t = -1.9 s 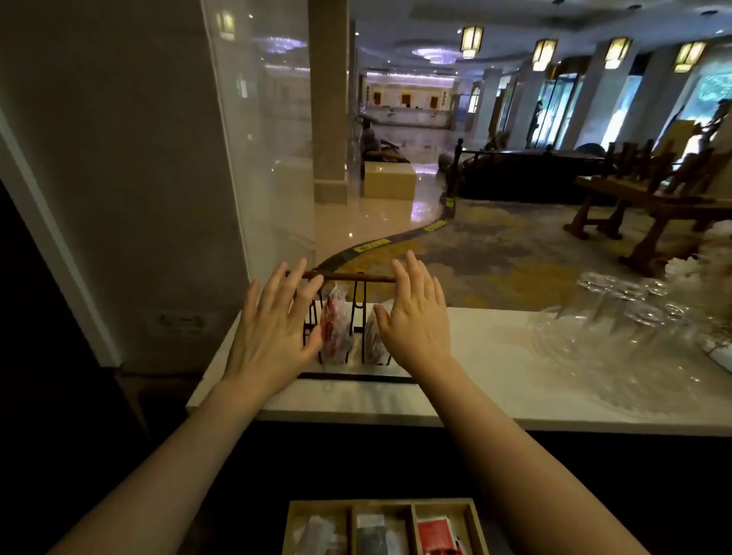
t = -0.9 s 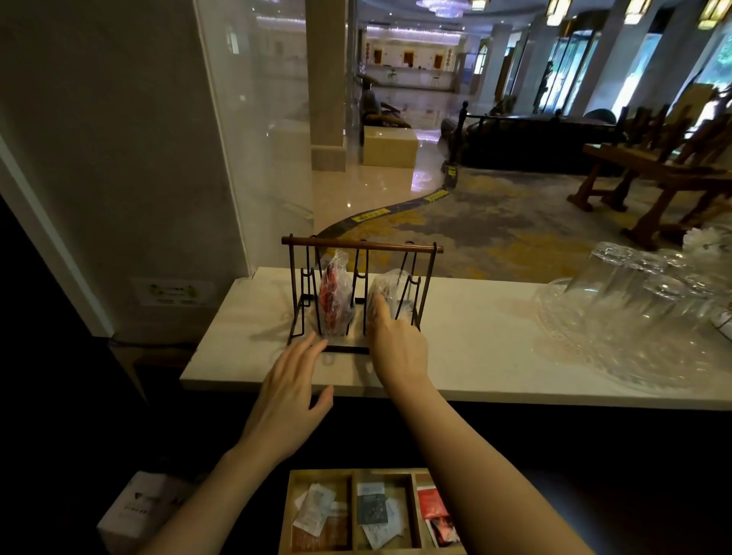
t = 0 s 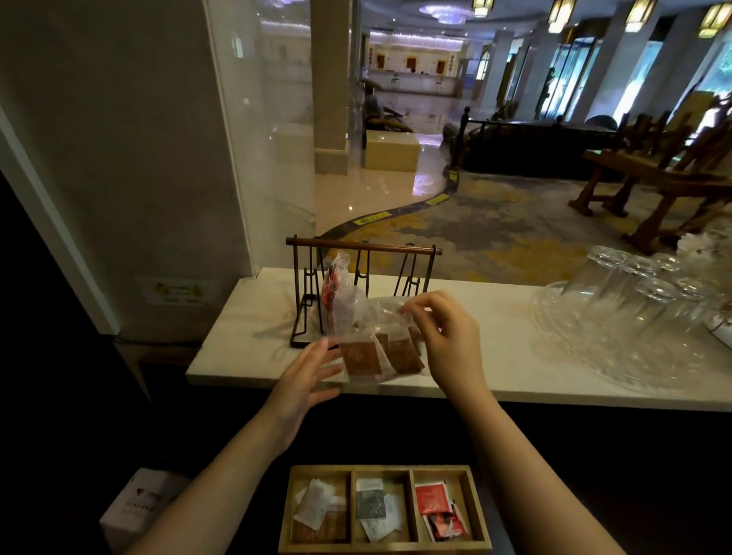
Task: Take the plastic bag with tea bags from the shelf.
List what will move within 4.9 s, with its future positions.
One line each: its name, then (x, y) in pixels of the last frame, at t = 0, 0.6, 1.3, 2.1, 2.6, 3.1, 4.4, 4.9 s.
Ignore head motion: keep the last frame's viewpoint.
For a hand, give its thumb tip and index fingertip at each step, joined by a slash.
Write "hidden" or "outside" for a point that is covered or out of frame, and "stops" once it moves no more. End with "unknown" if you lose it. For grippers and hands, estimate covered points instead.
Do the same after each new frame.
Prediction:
clear plastic bag of brown tea bags: (380, 343) (331, 396) (279, 387) (312, 394) (311, 436) (285, 427) hidden hidden
clear plastic bag of red tea bags: (334, 291) (334, 291) (334, 285) (344, 334) (313, 391) (289, 384) (306, 456) (283, 517)
clear plastic bag of grey-green tea bags: hidden hidden hidden (347, 290) (347, 290) (340, 297) (310, 430) (274, 517)
left hand: (328, 338)/(344, 339) (334, 373)/(331, 362) (270, 364)/(278, 361) (289, 342)/(318, 354) (310, 386)/(310, 370) (286, 377)/(289, 365) (316, 418)/(322, 403) (293, 491)/(300, 481)
right hand: (414, 305)/(403, 311) (353, 343)/(349, 335) (342, 308)/(342, 313) (377, 307)/(368, 316) (349, 323)/(351, 320) (352, 313)/(352, 325) (342, 372)/(347, 359) (308, 481)/(311, 459)

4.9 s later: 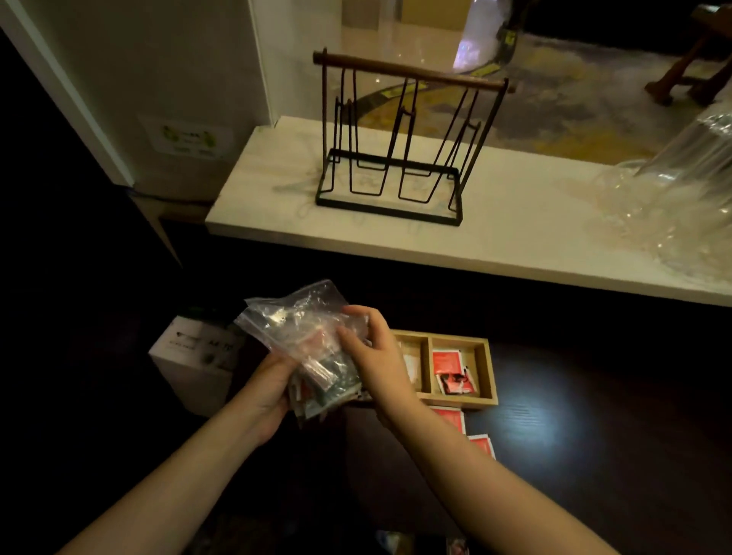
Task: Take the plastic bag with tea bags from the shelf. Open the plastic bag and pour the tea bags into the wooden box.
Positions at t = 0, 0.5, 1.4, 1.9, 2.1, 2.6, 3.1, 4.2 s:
clear plastic bag of red tea bags: (311, 357) (287, 435) (321, 437) (327, 441) (336, 434) (335, 428) (337, 429) (377, 460)
clear plastic bag of grey-green tea bags: (311, 341) (288, 425) (352, 444) (382, 443) (391, 442) (413, 443) (413, 445) (406, 456)
left hand: (321, 336)/(326, 331) (297, 430)/(302, 419) (287, 442)/(269, 437) (277, 447)/(267, 500) (337, 431)/(322, 455) (379, 459)/(387, 433) (376, 451)/(385, 435) (382, 405)/(385, 417)
right hand: (336, 330)/(339, 312) (319, 399)/(312, 393) (364, 411)/(353, 406) (386, 421)/(391, 404) (401, 429)/(407, 407) (409, 428)/(410, 417) (415, 423)/(411, 419) (377, 417)/(379, 405)

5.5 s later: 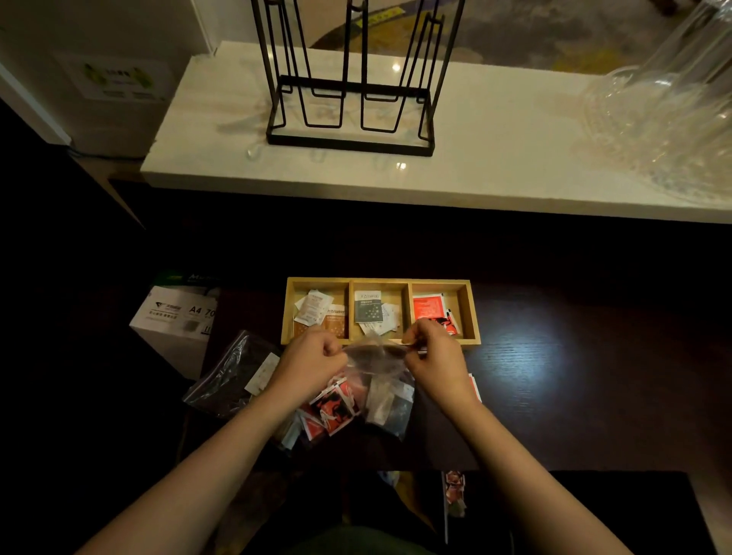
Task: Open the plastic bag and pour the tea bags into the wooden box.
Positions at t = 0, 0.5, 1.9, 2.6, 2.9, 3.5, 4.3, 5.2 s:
clear plastic bag of grey-green tea bags: (385, 389) (366, 371) (360, 321) (346, 305) (353, 302) (361, 303) (364, 282) (366, 275)
left hand: (335, 357)/(329, 365) (355, 341)/(345, 361) (319, 331)/(333, 338) (289, 282)/(291, 304) (298, 279)/(299, 299) (316, 269)/(322, 288) (323, 252)/(321, 268) (324, 246)/(315, 265)
right hand: (406, 351)/(402, 343) (348, 416)/(356, 338) (384, 279)/(380, 262) (407, 289)/(407, 290) (414, 290)/(412, 289) (418, 299)/(415, 291) (418, 297)/(418, 288) (428, 294)/(427, 285)

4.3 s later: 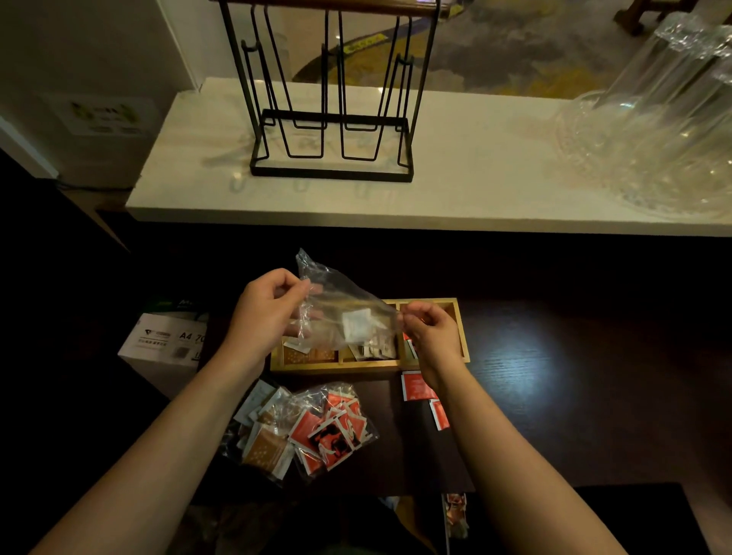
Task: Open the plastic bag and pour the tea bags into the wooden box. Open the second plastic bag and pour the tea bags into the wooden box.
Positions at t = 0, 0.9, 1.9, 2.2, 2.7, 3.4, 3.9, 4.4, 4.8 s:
clear plastic bag of red tea bags: (327, 430) (327, 430) (327, 430) (327, 430) (327, 430) (339, 433) (331, 432) (347, 410) (353, 398)
clear plastic bag of grey-green tea bags: (347, 311) (347, 305) (296, 310) (305, 314) (334, 329) (500, 327) (501, 334) stops
left hand: (307, 281)/(306, 297) (307, 275)/(300, 294) (246, 283)/(253, 298) (257, 291)/(262, 308) (276, 286)/(291, 269) (341, 399)/(340, 388) (311, 396)/(306, 391) (348, 383)/(339, 394) (359, 368)/(349, 380)
right hand: (405, 318)/(404, 310) (415, 315)/(413, 307) (383, 342)/(376, 316) (382, 309)/(377, 295) (367, 325)/(362, 330) (517, 361)/(513, 364) (519, 354)/(538, 332) (354, 354)/(345, 357) (354, 352)/(349, 342)

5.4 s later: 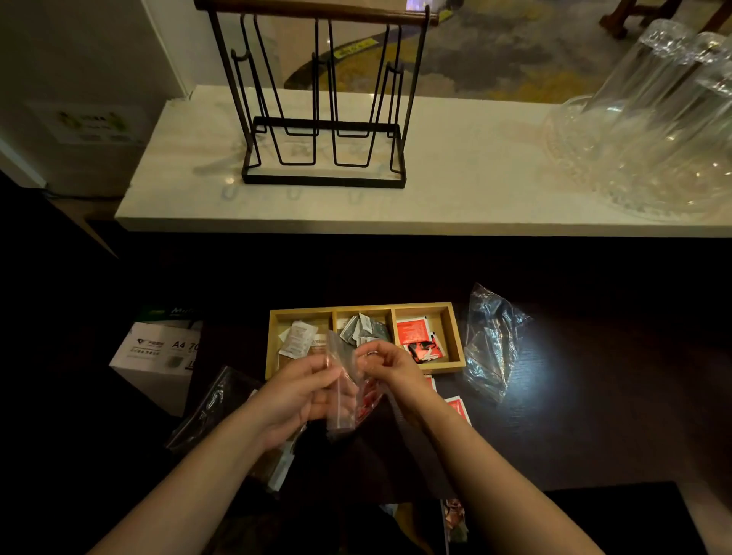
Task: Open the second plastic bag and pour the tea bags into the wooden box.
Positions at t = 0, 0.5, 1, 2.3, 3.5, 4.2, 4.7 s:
clear plastic bag of red tea bags: (350, 395) (353, 409) (353, 416) (354, 419) (347, 427) (353, 423) (360, 412)
left hand: (342, 370)/(351, 376) (354, 372)/(345, 380) (357, 384)/(344, 390) (341, 352)/(350, 367) (344, 365)/(345, 375) (346, 358)/(349, 376) (320, 371)/(313, 382)
right hand: (356, 363)/(352, 358) (347, 353)/(346, 357) (340, 363)/(342, 372) (345, 372)/(337, 376) (345, 374)/(345, 351) (346, 371)/(346, 371) (393, 357)/(387, 361)

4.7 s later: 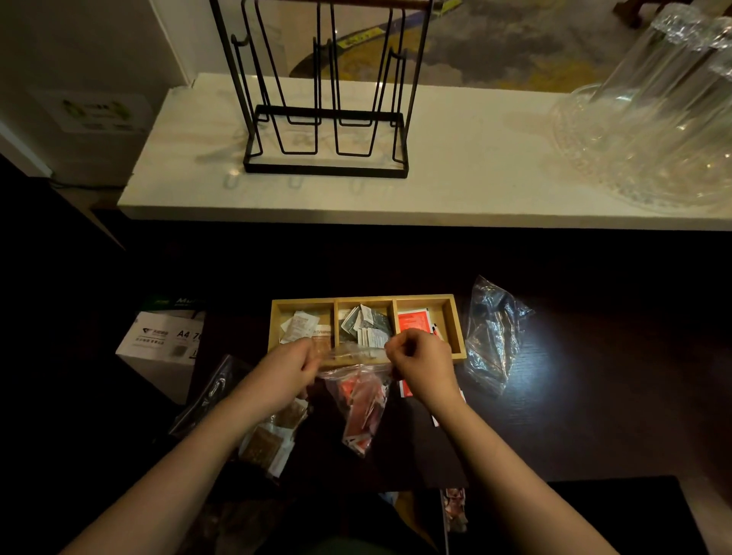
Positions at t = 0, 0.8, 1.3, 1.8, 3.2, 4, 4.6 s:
clear plastic bag of red tea bags: (358, 400) (335, 389) (351, 398) (363, 338) (405, 323) (424, 318) (423, 309)
left hand: (320, 360)/(313, 370) (316, 362)/(319, 361) (303, 345)/(312, 355) (321, 343)/(332, 351) (365, 303)/(367, 322) (401, 281)/(405, 304) (399, 272)/(396, 295)
right hand: (393, 348)/(387, 351) (316, 420)/(329, 342) (339, 362)/(339, 357) (396, 297)/(390, 259) (459, 315)/(459, 304) (459, 317)/(462, 307) (463, 308)/(470, 297)

